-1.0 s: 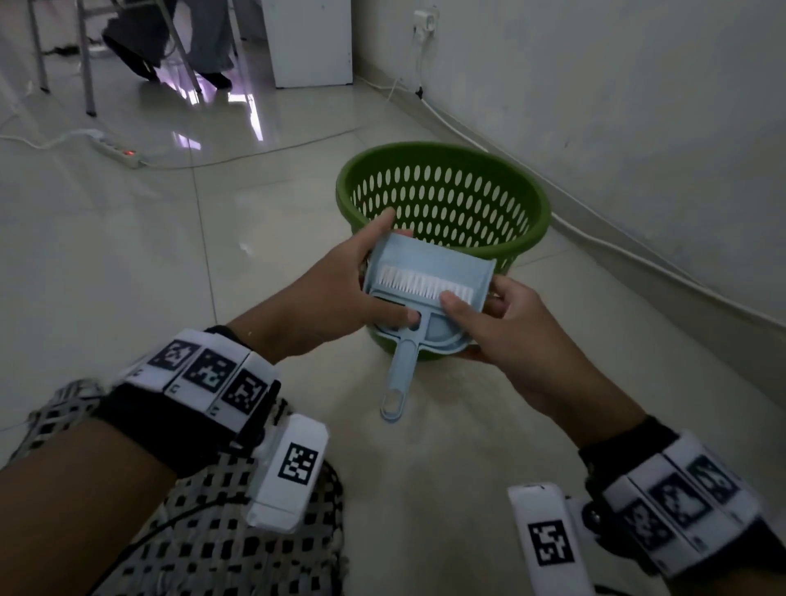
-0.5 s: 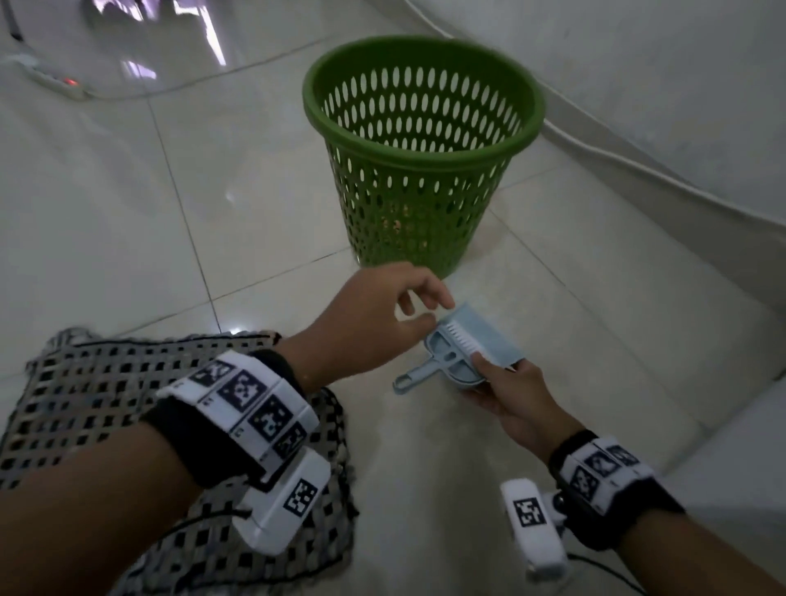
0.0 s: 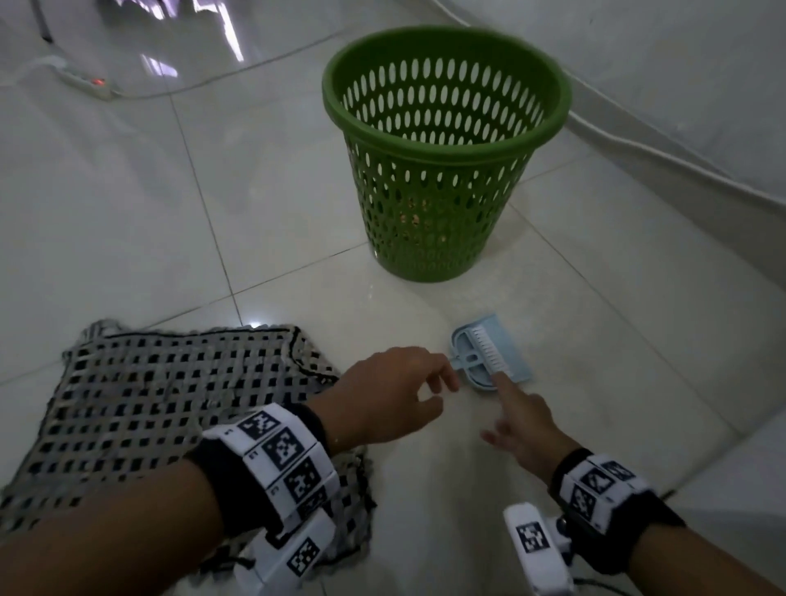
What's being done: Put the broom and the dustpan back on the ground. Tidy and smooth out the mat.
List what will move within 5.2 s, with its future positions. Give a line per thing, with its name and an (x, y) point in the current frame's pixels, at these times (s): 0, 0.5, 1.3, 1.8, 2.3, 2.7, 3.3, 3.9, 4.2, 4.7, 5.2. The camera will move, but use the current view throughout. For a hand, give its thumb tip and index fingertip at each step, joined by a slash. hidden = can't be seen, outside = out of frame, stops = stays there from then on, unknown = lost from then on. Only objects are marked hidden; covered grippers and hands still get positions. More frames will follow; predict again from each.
gray and black woven mat: (184, 430) (184, 430) (90, 473) (42, 486) (3, 488) (2, 466) (6, 487) outside (1, 479) (36, 466) (36, 467)
left hand: (445, 401)/(458, 388) (213, 420)/(233, 418) (150, 502)/(105, 463) (106, 544)/(51, 499) (48, 551)/(3, 504) (55, 522)/(8, 478) (60, 547)/(7, 500) (31, 480)/(10, 443) (147, 407)/(124, 378) (154, 411)/(129, 381) (153, 411)/(127, 382)
right hand: (490, 378)/(490, 399) (307, 438)/(314, 440) (239, 496)/(212, 448) (206, 488)/(181, 449) (160, 493)/(129, 456) (158, 472)/(131, 434) (163, 487)/(133, 451) (136, 473)/(124, 444) (149, 415)/(139, 389) (174, 365)/(168, 337) (188, 345)/(187, 311)

